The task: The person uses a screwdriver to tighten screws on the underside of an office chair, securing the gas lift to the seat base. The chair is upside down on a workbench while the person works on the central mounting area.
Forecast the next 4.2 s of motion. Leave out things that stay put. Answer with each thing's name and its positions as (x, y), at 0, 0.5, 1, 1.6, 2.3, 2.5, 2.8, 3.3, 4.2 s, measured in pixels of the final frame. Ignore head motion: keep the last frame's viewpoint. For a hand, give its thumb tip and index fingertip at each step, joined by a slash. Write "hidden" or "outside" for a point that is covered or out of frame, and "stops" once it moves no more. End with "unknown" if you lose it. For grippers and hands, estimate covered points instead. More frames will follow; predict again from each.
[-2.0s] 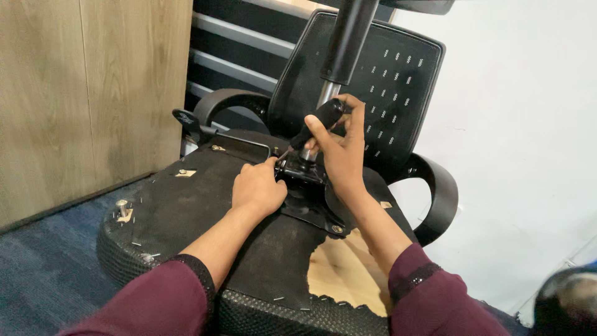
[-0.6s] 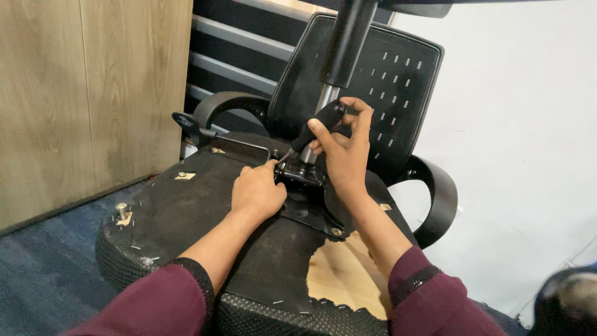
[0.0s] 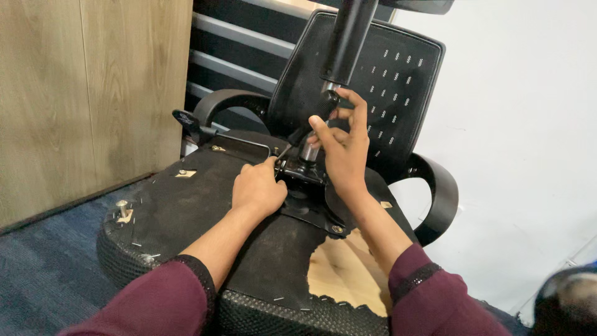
left hand: (279, 183)/(273, 161) (280, 183)/(272, 160) (278, 182)/(271, 160) (275, 181)/(273, 162) (275, 180)/(272, 161) (275, 181)/(274, 163) (274, 180)/(273, 162) (275, 180)/(272, 159) (287, 183)/(282, 151)
right hand: (316, 122)/(341, 93) (316, 118)/(348, 99) (322, 118)/(340, 91) (327, 116)/(341, 97) (327, 121)/(341, 90) (320, 117)/(343, 101) (325, 124)/(340, 91) (319, 119)/(340, 98) (320, 119)/(332, 94)

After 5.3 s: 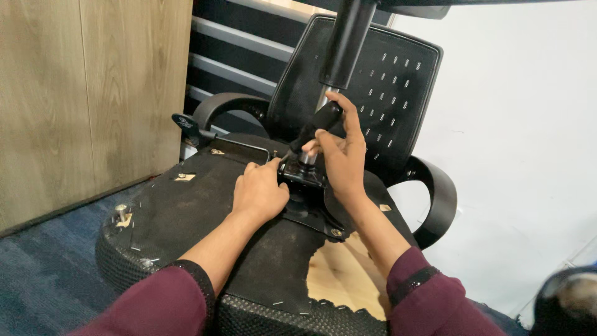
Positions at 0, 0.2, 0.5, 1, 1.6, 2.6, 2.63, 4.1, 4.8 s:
right hand: (321, 132)/(331, 93) (329, 134)/(334, 90) (314, 125)/(338, 96) (322, 124)/(329, 91) (326, 128)/(336, 90) (317, 121)/(340, 99) (317, 122)/(339, 98) (312, 122)/(328, 103) (318, 120)/(329, 105)

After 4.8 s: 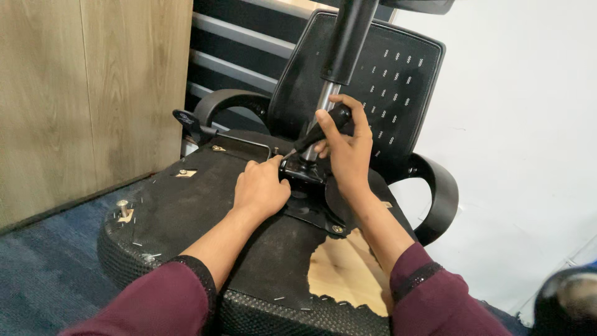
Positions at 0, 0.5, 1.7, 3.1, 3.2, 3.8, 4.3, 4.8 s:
right hand: (320, 115)/(331, 101) (320, 119)/(341, 92) (330, 126)/(335, 91) (327, 117)/(332, 86) (325, 116)/(332, 86) (327, 124)/(335, 85) (324, 119)/(328, 92) (316, 119)/(337, 99)

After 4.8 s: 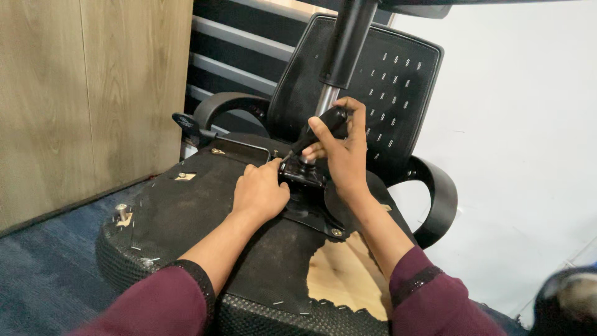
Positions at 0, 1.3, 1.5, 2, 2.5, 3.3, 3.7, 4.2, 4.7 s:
right hand: (315, 122)/(335, 102) (318, 119)/(333, 102) (322, 119)/(334, 103) (330, 129)/(331, 96) (321, 124)/(336, 96) (316, 122)/(334, 103) (328, 131)/(332, 101) (318, 123)/(339, 104) (315, 123)/(331, 111)

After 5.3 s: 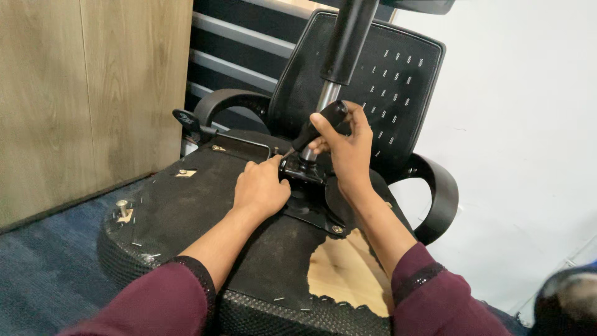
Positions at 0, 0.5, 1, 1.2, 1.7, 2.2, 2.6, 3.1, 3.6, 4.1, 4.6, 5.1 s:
black-handled screwdriver: (312, 131) (311, 130) (312, 127) (312, 131) (310, 128) (312, 126) (312, 128) (310, 129) (311, 128) (314, 131) (316, 130) (320, 140)
right hand: (318, 118)/(330, 106) (315, 120)/(331, 102) (328, 121)/(335, 90) (314, 118)/(335, 101) (314, 119)/(334, 94) (328, 121)/(334, 84) (319, 126)/(337, 89) (313, 120)/(325, 95) (318, 119)/(336, 92) (335, 125)/(334, 92) (330, 112)/(336, 95) (335, 108)/(342, 115)

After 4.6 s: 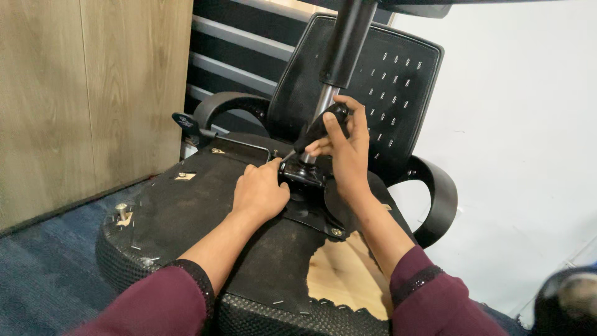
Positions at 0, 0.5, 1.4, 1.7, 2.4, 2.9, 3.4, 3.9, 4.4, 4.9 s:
right hand: (329, 115)/(335, 98) (334, 111)/(341, 117) (353, 131)/(351, 115) (349, 131)/(346, 115) (340, 135)/(337, 118) (342, 139)/(326, 112) (335, 133)/(331, 125) (344, 131)/(326, 108) (337, 130)/(340, 126) (340, 140)/(331, 114)

